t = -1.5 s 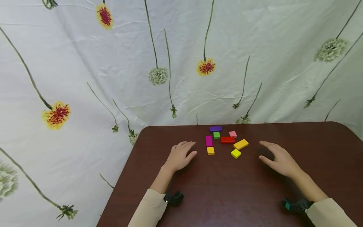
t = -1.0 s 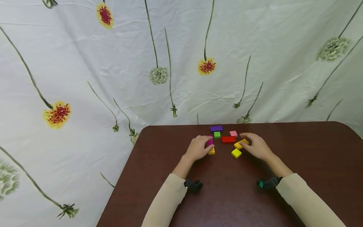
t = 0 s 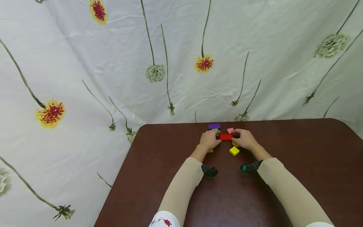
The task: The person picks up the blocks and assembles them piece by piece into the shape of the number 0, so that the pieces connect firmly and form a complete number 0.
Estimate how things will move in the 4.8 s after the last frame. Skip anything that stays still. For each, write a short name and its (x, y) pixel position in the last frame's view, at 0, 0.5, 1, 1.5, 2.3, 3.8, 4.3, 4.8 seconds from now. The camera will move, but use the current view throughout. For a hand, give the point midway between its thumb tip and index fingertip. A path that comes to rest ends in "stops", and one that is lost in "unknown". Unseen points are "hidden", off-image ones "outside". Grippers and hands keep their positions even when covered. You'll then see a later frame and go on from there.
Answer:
red rectangular block: (226, 137) (226, 137) (226, 138) (226, 136) (228, 149) (225, 183) stops
left hand: (214, 136) (214, 137) (214, 137) (213, 136) (214, 150) (211, 185) stops
right hand: (224, 136) (223, 135) (223, 136) (224, 136) (227, 150) (223, 184) stops

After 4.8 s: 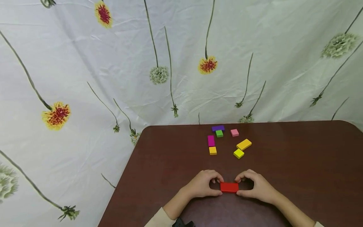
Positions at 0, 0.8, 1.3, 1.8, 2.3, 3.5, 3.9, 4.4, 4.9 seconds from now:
yellow square block: (239, 154) (238, 154) (238, 153) (239, 156) (242, 169) (243, 182) stops
right hand: (228, 186) (234, 153) (232, 154) (234, 157) (236, 170) (237, 183) stops

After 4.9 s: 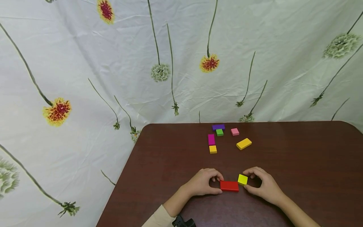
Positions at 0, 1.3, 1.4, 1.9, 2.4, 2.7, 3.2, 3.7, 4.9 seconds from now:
orange square block: (213, 149) (213, 149) (213, 149) (213, 149) (214, 151) (214, 156) (213, 170) (213, 177) (215, 180)
left hand: (215, 186) (210, 180) (208, 175) (204, 149) (206, 151) (205, 157) (204, 170) (205, 178) (206, 181)

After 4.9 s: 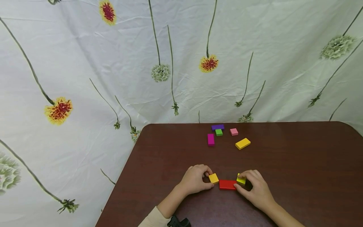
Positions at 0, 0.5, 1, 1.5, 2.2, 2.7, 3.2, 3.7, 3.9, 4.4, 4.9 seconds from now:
orange rectangular block: (243, 144) (243, 144) (243, 144) (243, 144) (243, 144) (243, 144) (243, 144) (244, 143) (244, 143) (240, 149) (239, 158)
left hand: (205, 180) (206, 179) (213, 181) stops
right hand: (229, 182) (229, 182) (229, 182) (229, 183) (229, 183) (232, 175) (236, 146) (236, 143) (236, 144) (234, 150) (233, 158)

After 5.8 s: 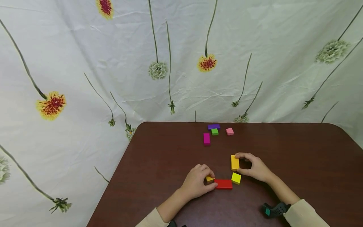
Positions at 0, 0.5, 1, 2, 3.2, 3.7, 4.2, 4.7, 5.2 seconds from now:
left hand: (208, 181) (208, 182) (208, 182) (208, 182) (208, 181) (202, 163) (197, 140) (199, 137) (201, 141)
right hand: (228, 164) (228, 165) (228, 165) (229, 166) (227, 172) stops

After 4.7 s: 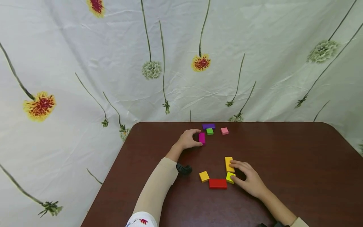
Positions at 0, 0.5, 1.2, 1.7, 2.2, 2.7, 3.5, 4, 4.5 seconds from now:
magenta rectangular block: (202, 139) (203, 141) (206, 156) (203, 160) (203, 162) stops
left hand: (194, 137) (195, 141) (199, 155) (196, 160) (196, 162) (195, 161) (195, 163) (198, 167) (199, 167)

